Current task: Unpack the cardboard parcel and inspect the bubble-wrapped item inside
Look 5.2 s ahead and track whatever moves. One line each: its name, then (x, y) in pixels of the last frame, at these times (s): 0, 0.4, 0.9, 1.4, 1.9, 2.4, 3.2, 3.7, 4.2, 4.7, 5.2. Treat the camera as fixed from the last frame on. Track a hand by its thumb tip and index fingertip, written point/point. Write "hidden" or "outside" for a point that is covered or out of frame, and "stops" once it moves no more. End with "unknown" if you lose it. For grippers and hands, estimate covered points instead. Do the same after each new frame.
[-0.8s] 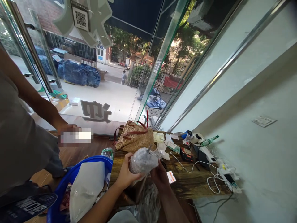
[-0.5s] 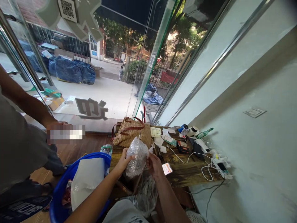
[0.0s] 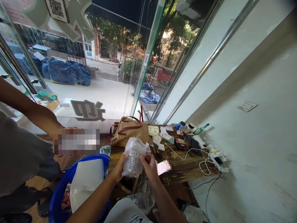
bubble-wrapped item: (135, 157) (141, 159) (137, 159) (133, 157) (127, 170) (129, 165) (129, 166) (128, 171) (129, 171) (131, 164) (134, 159)
small cardboard box: (129, 185) (129, 185) (128, 181) (126, 180) (124, 180) (126, 177) (127, 176) (127, 177) (129, 176) (130, 173) (133, 170)
left hand: (128, 153)/(132, 155) (137, 167)/(135, 155) (124, 182)/(123, 168) (118, 188)/(119, 165) (117, 188)/(117, 162) (117, 189)/(118, 161) (117, 187)/(121, 164) (118, 187)/(121, 164) (123, 190)/(123, 163) (124, 181)/(125, 172) (131, 162)/(128, 158)
right hand: (140, 156)/(145, 158) (142, 157)/(144, 151) (138, 158)/(141, 151) (132, 168)/(137, 150) (135, 177)/(127, 161) (137, 170)/(129, 158) (135, 174)/(129, 157) (132, 169)/(130, 155) (134, 176)/(129, 166) (135, 159)/(136, 152) (140, 154)/(139, 155)

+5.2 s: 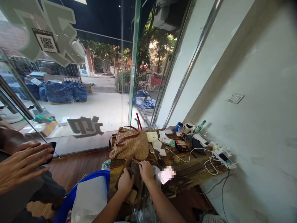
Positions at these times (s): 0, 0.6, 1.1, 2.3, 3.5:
bubble-wrapped item: (135, 171) (137, 168) hidden hidden (136, 181)
left hand: (131, 174)/(128, 171) (137, 175)/(139, 174) unknown
right hand: (140, 164)/(139, 166) (143, 163)/(140, 162) (141, 163)/(139, 163) (140, 173)/(139, 171) (147, 179)/(146, 170)

